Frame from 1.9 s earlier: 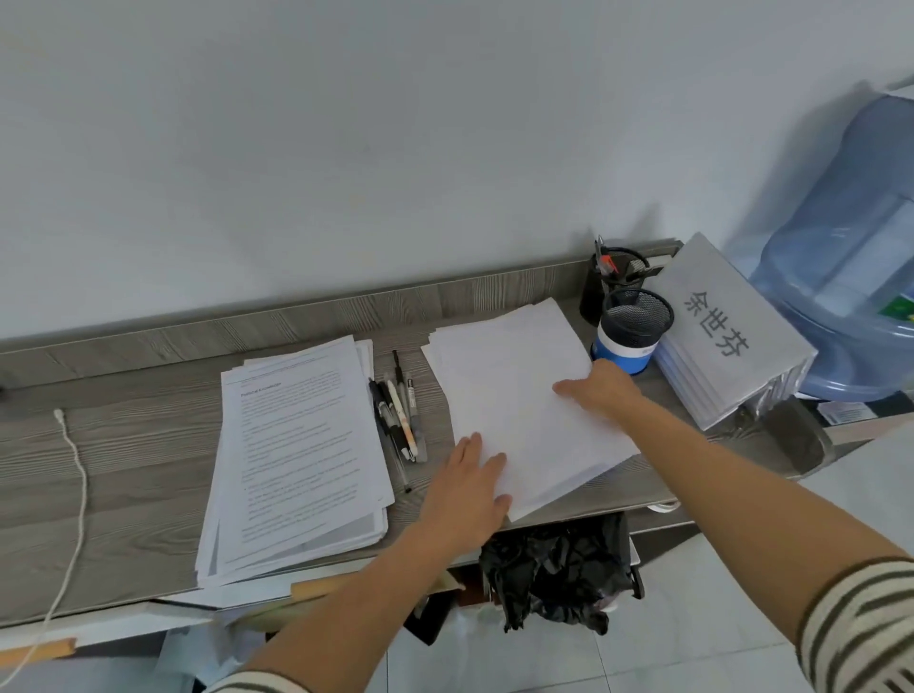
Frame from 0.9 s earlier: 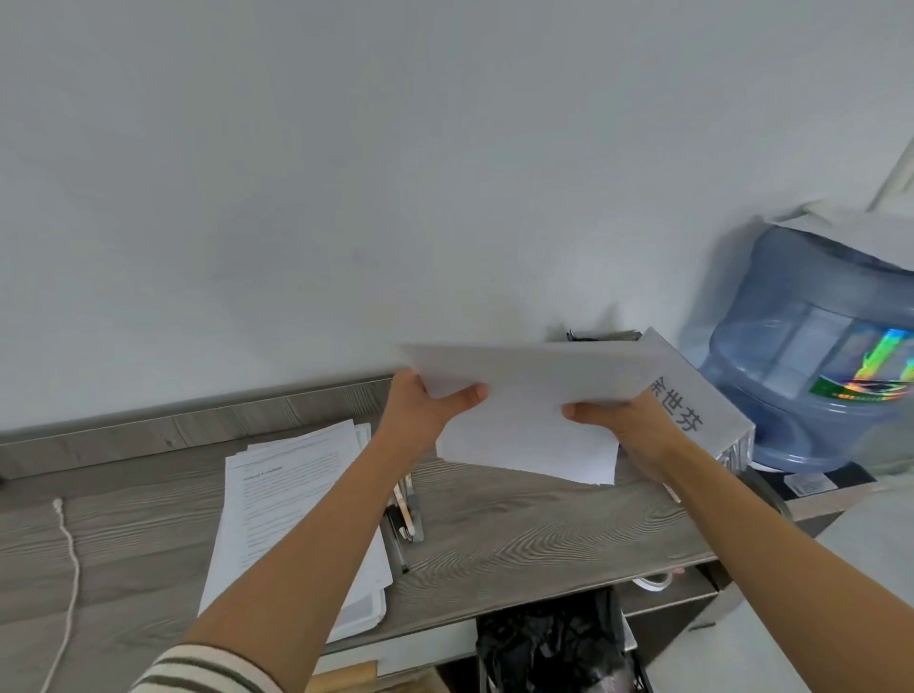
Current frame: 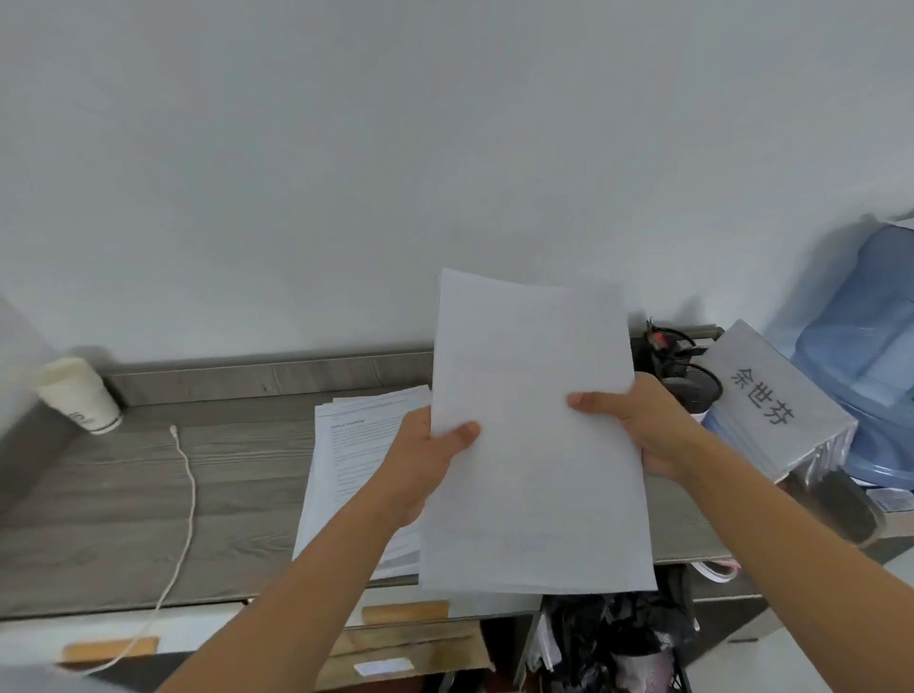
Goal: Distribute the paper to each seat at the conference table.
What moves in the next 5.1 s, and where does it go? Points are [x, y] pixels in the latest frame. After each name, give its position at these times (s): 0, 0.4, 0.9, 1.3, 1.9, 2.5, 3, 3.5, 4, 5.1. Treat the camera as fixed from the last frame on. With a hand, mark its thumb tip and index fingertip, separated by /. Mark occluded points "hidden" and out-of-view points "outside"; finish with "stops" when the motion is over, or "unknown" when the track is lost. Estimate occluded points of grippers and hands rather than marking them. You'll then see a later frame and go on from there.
stack of white paper: [534, 436] [404, 631] outside hidden hidden hidden hidden hidden hidden hidden
left hand: [478, 423]/[484, 413] [318, 681]/[317, 659] outside unknown
right hand: [570, 402]/[563, 388] [479, 540]/[466, 562] outside unknown

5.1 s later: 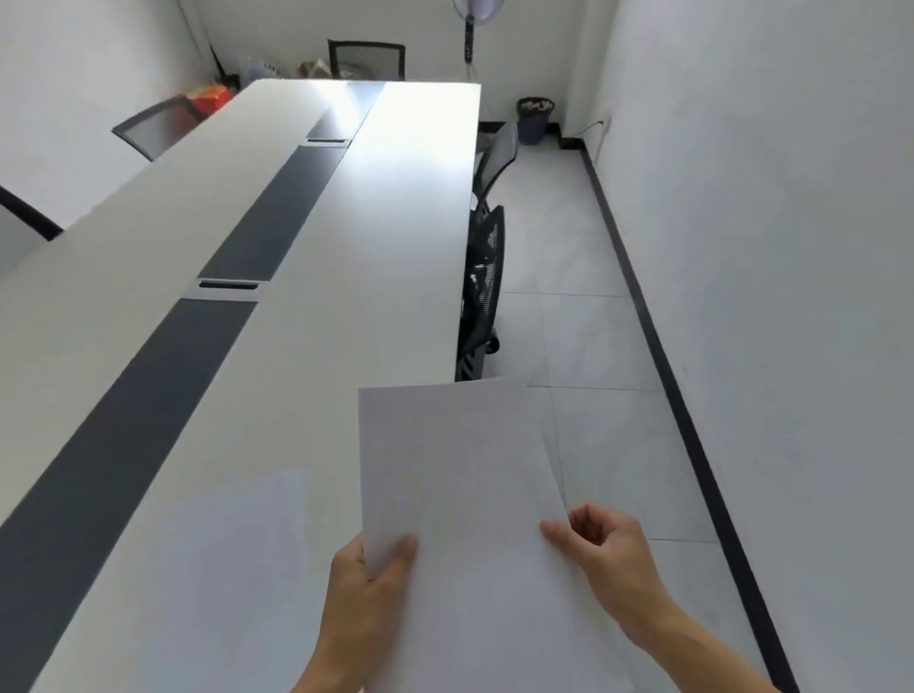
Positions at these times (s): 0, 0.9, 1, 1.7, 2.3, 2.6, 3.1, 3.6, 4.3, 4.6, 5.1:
stack of white paper: [478, 543] [652, 290] [646, 264] [555, 188] [482, 209] [465, 223] [457, 251] [442, 218] [486, 182] [529, 158] [537, 123]
white paper sheet: hidden hidden hidden hidden hidden [456, 237] [398, 247] stops
white paper sheet: hidden hidden hidden hidden hidden hidden hidden hidden [524, 149] [593, 136] [619, 117]
left hand: [411, 539]/[420, 542] [617, 279]/[618, 283] [618, 246]/[614, 256] [536, 195]/[536, 193] [475, 212]/[472, 221] [451, 230]/[448, 231] [462, 264]/[463, 259] [440, 229]/[434, 229] [474, 183]/[475, 187] [518, 155]/[515, 162] [527, 116]/[523, 125]
right hand: [539, 525]/[563, 547] [694, 296]/[714, 306] [687, 268]/[704, 278] [565, 169]/[573, 180] [478, 192]/[482, 193] [448, 192]/[458, 196] [406, 210]/[409, 217] [418, 184]/[427, 197] [543, 136]/[542, 142] [611, 128]/[612, 134] [640, 115]/[640, 119]

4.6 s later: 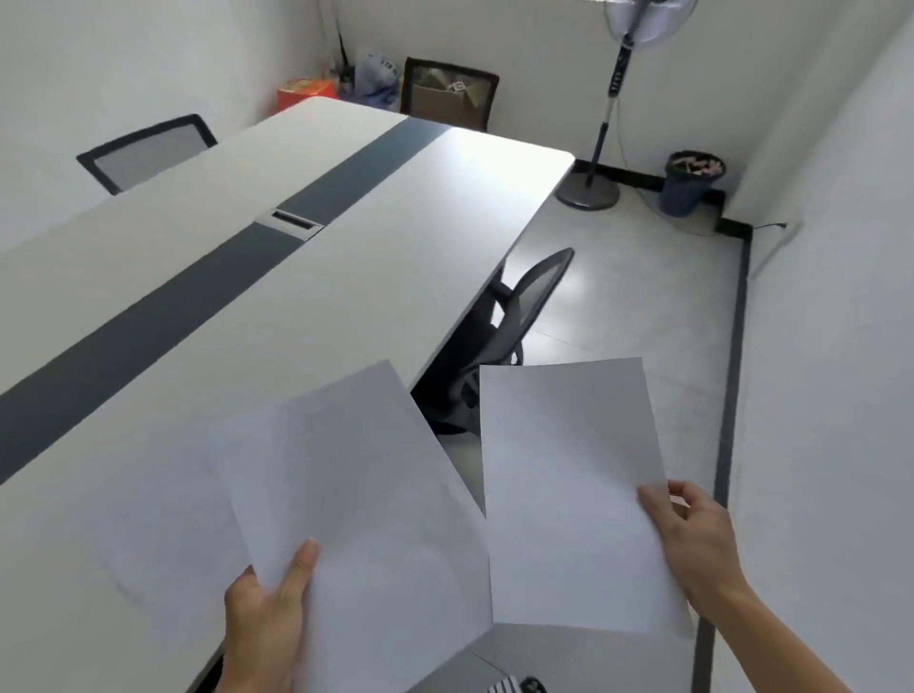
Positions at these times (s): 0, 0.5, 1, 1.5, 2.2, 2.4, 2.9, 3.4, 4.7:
stack of white paper: [364, 532] [514, 360] [549, 239] [532, 250] [472, 239] [483, 244] [499, 207] [582, 158] [574, 71]
white paper sheet: [578, 497] [708, 414] [707, 278] [611, 213] [465, 218] [469, 235] [430, 234] stops
left hand: [316, 540]/[310, 545] [486, 350]/[478, 359] [528, 229]/[523, 238] [520, 253]/[517, 261] [463, 241]/[450, 250] [477, 256]/[486, 253] [487, 216]/[482, 215] [566, 155]/[560, 154] [563, 66]/[561, 70]
right hand: [641, 486]/[642, 495] [780, 407]/[776, 417] [761, 253]/[759, 262] [644, 176]/[645, 180] [491, 173]/[490, 182] [491, 195]/[494, 201] [512, 173]/[513, 180] [603, 151]/[609, 159] [664, 56]/[675, 54]

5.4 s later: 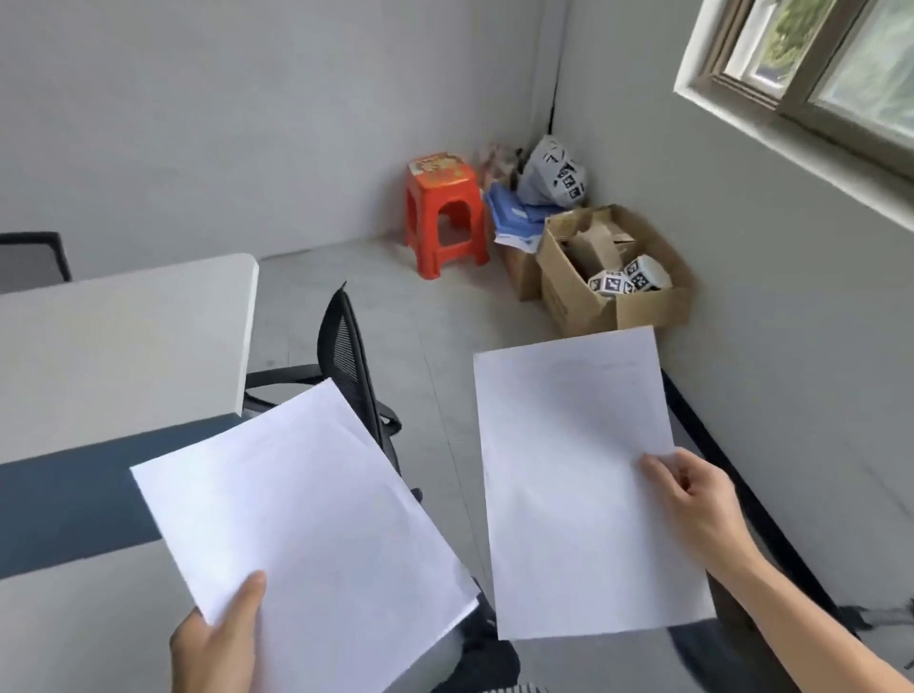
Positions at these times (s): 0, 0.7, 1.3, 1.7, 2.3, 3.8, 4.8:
stack of white paper: [311, 546] [257, 403] [238, 479] [189, 500] [204, 370] [201, 153] outside
white paper sheet: [586, 486] [401, 278] [196, 341] [182, 381] [65, 418] stops
white paper sheet: hidden hidden hidden hidden hidden [293, 133] [44, 137]
left hand: [262, 572]/[259, 587] [232, 426]/[223, 436] [224, 510]/[232, 526] [160, 556]/[169, 549] [165, 408]/[172, 405] [180, 150]/[175, 162] outside/[12, 183]
right hand: [643, 464]/[671, 499] [416, 251]/[440, 245] [188, 288]/[216, 288] [159, 342]/[172, 339] [193, 300]/[199, 305] [294, 97]/[307, 95] [25, 102]/[51, 102]

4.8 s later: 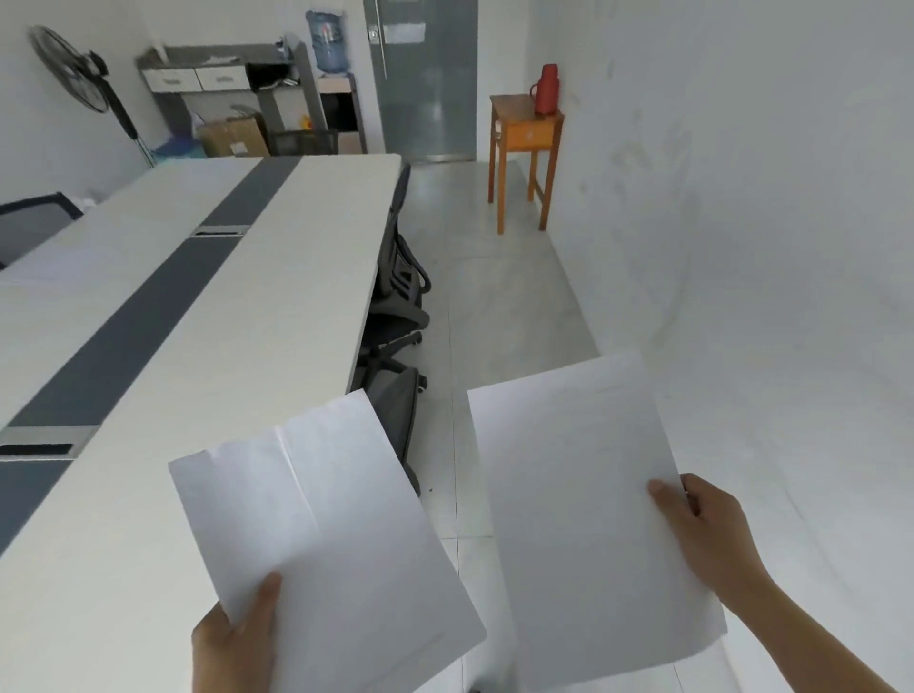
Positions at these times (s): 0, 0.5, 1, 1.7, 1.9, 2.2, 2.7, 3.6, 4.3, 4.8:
stack of white paper: [328, 557] [265, 511] [268, 556] [225, 493] [242, 434] [313, 355] [460, 258] [488, 167] [410, 142] [338, 175]
white paper sheet: [593, 517] [453, 378] [308, 353] [290, 398] [272, 399] stops
left hand: [277, 570]/[281, 606] [243, 505]/[250, 540] [257, 535]/[266, 562] [172, 499]/[189, 498] [192, 438]/[212, 442] [278, 348]/[293, 353] [435, 248]/[446, 253] [414, 164]/[419, 169] [386, 161]/[391, 164] [347, 179]/[352, 181]
right hand: [650, 484]/[688, 526] [477, 337]/[500, 335] [318, 308]/[336, 302] [293, 345]/[294, 338] [283, 333]/[283, 329] [341, 290]/[344, 302] [482, 238]/[496, 245] [506, 150]/[512, 162] [418, 131]/[428, 126] [342, 161]/[353, 158]

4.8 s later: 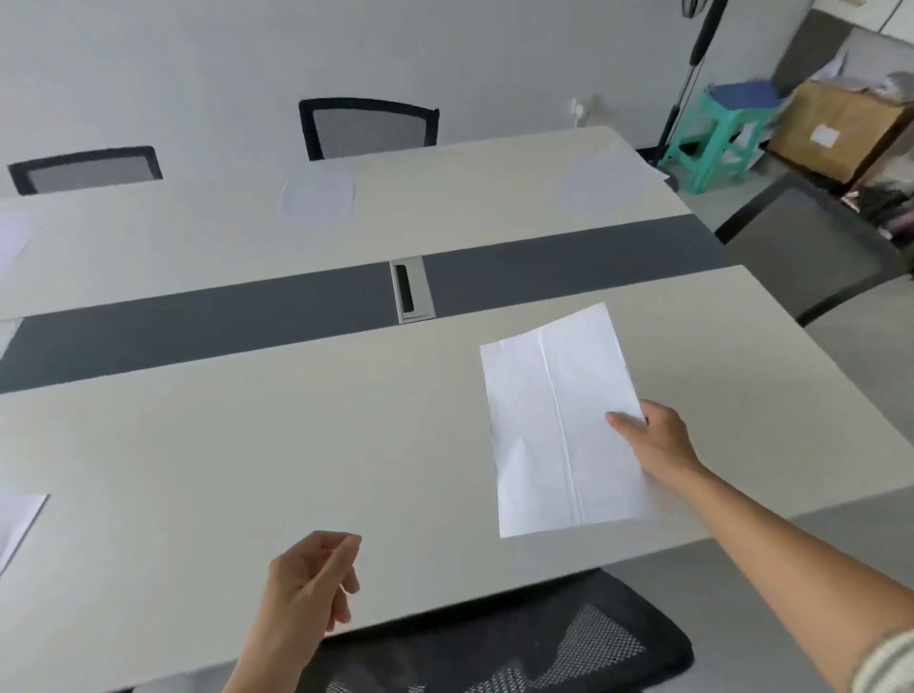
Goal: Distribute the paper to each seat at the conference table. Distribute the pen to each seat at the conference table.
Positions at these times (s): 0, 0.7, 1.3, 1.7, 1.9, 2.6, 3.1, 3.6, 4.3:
stack of white paper: [564, 426] [565, 450] [565, 444] [565, 444] [565, 444] hidden hidden hidden hidden
left hand: [354, 544]/[362, 560] [354, 519]/[362, 530] [572, 528]/[580, 541] outside outside outside outside outside outside
right hand: [610, 416]/[639, 438] [611, 437]/[634, 431] [873, 655]/[860, 660] outside outside outside outside outside outside

